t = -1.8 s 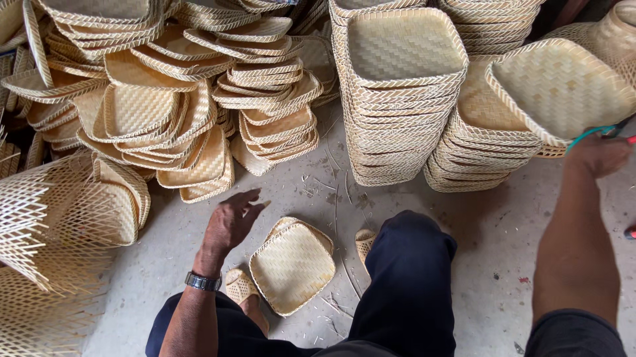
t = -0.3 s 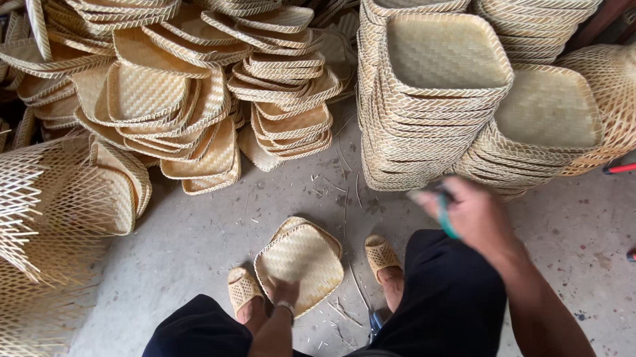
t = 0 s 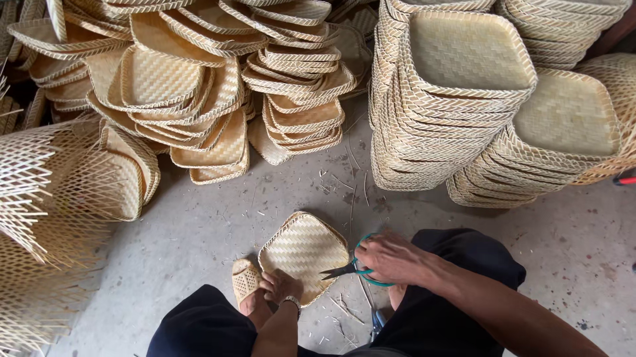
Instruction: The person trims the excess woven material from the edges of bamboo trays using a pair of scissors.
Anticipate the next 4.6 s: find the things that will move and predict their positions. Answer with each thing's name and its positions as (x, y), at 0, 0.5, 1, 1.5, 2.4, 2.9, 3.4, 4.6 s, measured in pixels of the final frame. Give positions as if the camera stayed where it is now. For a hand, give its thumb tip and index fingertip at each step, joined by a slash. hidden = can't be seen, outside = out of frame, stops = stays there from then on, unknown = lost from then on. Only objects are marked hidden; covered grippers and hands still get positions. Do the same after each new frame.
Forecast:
teal-handled scissors: (352, 268) (353, 249) (462, 123) (447, 99) (383, 122) (397, 111) (403, 116) (389, 119)
square woven bamboo tray: (303, 258) (308, 246) (287, 216) (222, 148) (257, 95) (283, 115) (357, 117) (252, 108)
left hand: (295, 278)/(277, 273) (285, 260)/(274, 263) (256, 228)/(256, 230) (171, 166)/(172, 167) (199, 149)/(203, 137) (212, 144)/(174, 124) (117, 157)/(106, 138) (188, 149)/(201, 136)
right hand: (364, 266)/(366, 253) (359, 256)/(367, 241) (441, 141)/(479, 136) (434, 113)/(468, 109) (364, 128)/(363, 132) (378, 120)/(386, 135) (396, 117)/(403, 123) (376, 119)/(373, 126)

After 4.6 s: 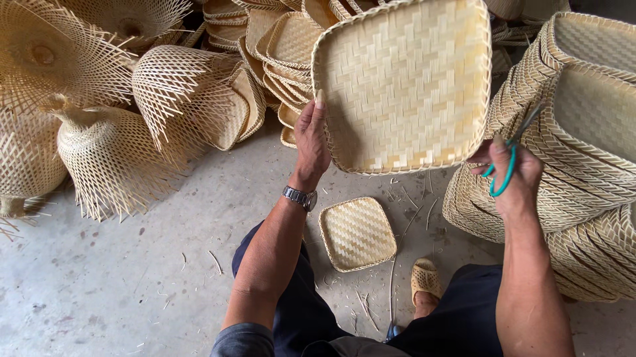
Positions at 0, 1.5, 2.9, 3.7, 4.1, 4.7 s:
teal-handled scissors: (512, 146) (510, 140) (537, 141) (537, 141) (455, 175) (544, 146)
square woven bamboo tray: (401, 84) (419, 81) (437, 88) (433, 83) (430, 80) (426, 79)
left hand: (320, 103)/(332, 97) (319, 102)/(332, 92) (370, 150)/(380, 107) (385, 167)/(398, 149) (381, 163)/(394, 146) (369, 157)/(382, 140)
right hand: (499, 140)/(489, 148) (496, 137)/(486, 143) (508, 140)/(508, 148) (511, 139)/(511, 145) (455, 173)/(459, 158) (507, 146)/(516, 143)

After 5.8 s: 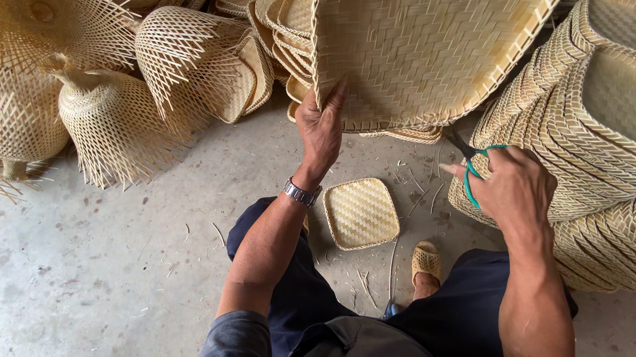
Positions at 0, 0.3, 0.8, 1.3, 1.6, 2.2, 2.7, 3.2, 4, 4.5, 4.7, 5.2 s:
teal-handled scissors: (470, 155) (464, 150) (461, 152) (462, 150) (440, 163) (433, 146) (435, 148) (435, 148) (446, 147) (436, 161) (514, 126) (534, 121)
square woven bamboo tray: (422, 45) (439, 43) (435, 45) (413, 48) (407, 48) (435, 48) (432, 51) (439, 51) (425, 52) (423, 50) (414, 51) (437, 78)
left hand: (344, 88)/(342, 74) (349, 94)/(349, 77) (347, 93)/(347, 76) (336, 88)/(337, 74) (335, 86)/(336, 72) (347, 92)/(348, 76) (344, 89)/(346, 73) (348, 91)/(349, 75) (341, 86)/(343, 70) (341, 87)/(342, 74) (333, 85)/(336, 74) (364, 103)/(332, 68)
right hand: (453, 171)/(492, 168) (448, 165)/(485, 166) (449, 163)/(479, 168) (457, 163)/(487, 170) (432, 183)/(464, 167) (420, 168)/(461, 161) (431, 169)/(462, 157) (427, 169)/(464, 160) (428, 168)/(466, 161) (432, 173)/(463, 179) (478, 122)/(498, 130) (507, 118)/(505, 126)

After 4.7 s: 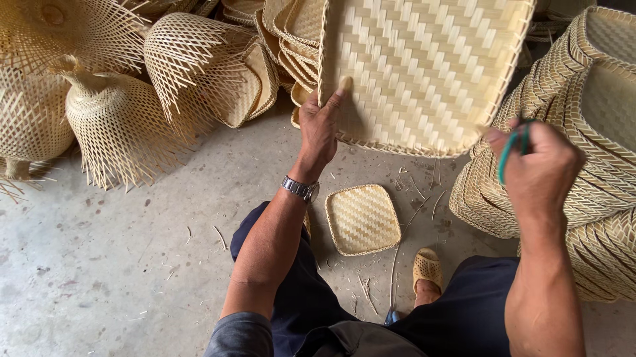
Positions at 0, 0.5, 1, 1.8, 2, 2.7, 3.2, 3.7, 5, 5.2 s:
teal-handled scissors: (519, 137) (538, 133) (557, 143) (528, 148) (519, 147) (507, 141) (588, 98) (516, 121) (537, 144) (534, 144)
square woven bamboo tray: (422, 61) (444, 88) (460, 95) (439, 73) (442, 75) (460, 89) (451, 113) (441, 120) (439, 137) (438, 138)
left hand: (342, 91)/(346, 81) (372, 110)/(341, 75) (393, 155)/(387, 104) (336, 99)/(346, 84) (338, 99)/(349, 84) (359, 112)/(369, 95) (359, 117)/(368, 97) (358, 116)/(367, 98) (349, 114)/(361, 97) (350, 116)/(361, 99)
right hand: (483, 132)/(503, 140) (512, 129)/(509, 137) (529, 138)/(529, 144) (505, 146)/(504, 144) (491, 149)/(493, 145) (482, 153)/(503, 154) (547, 98)/(563, 115) (498, 144)/(535, 151) (516, 174)/(527, 167) (513, 164)/(531, 169)

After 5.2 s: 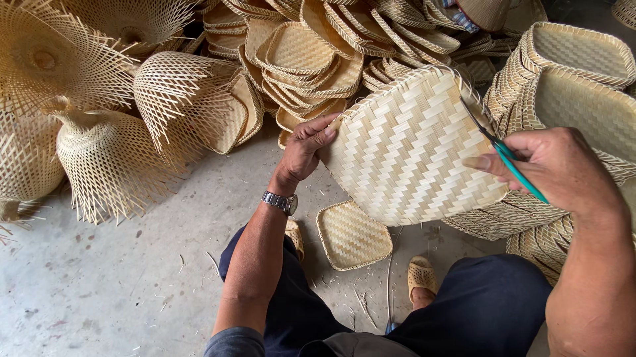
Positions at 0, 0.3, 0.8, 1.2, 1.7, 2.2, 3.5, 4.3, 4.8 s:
teal-handled scissors: (498, 145) (500, 135) (497, 119) (428, 173) (505, 131) (454, 152) (480, 174) (466, 173) (464, 172)
square woven bamboo tray: (415, 146) (415, 145) (409, 137) (411, 134) (421, 144) (403, 175) (424, 181) (417, 184) (416, 180)
left hand: (333, 131)/(343, 115) (333, 129)/(343, 114) (336, 127)/(344, 113) (341, 128)/(348, 114) (345, 131)/(342, 102) (384, 143)/(389, 111) (402, 135)/(408, 118) (413, 148)/(406, 143) (417, 153)/(412, 148)
right hand: (481, 164)/(499, 167) (477, 156)/(493, 148) (495, 136)/(534, 143) (440, 171)/(465, 169) (468, 148)/(488, 156) (426, 165)/(446, 172) (449, 176)/(467, 193) (436, 183)/(456, 193) (434, 180)/(454, 189)

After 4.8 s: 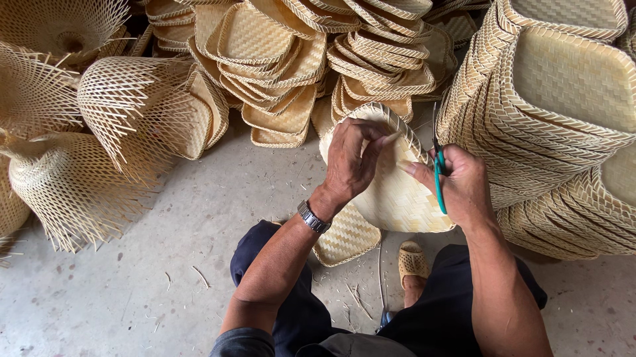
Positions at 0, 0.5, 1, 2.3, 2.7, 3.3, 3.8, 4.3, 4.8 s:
teal-handled scissors: (438, 155) (441, 155) (435, 156) (506, 137) (538, 130) (522, 126) (472, 139) (483, 131) (482, 133)
square woven bamboo tray: (390, 171) (391, 170) (391, 171) (407, 139) (425, 122) (411, 110) (401, 108) (363, 83) (394, 77)
left hand: (386, 142)/(380, 138) (388, 146)/(375, 128) (387, 143)/(382, 139) (315, 103)/(299, 87) (326, 110)/(345, 106) (323, 110)/(335, 99) (357, 144)/(360, 127) (364, 174)/(378, 155) (394, 209)/(389, 183)
right hand: (409, 167)/(431, 173) (411, 167)/(430, 170) (406, 170)/(434, 179) (476, 144)/(484, 149) (510, 134)/(508, 131) (489, 122)/(494, 128) (447, 140)/(459, 141) (465, 134)/(454, 134) (455, 134)/(459, 133)

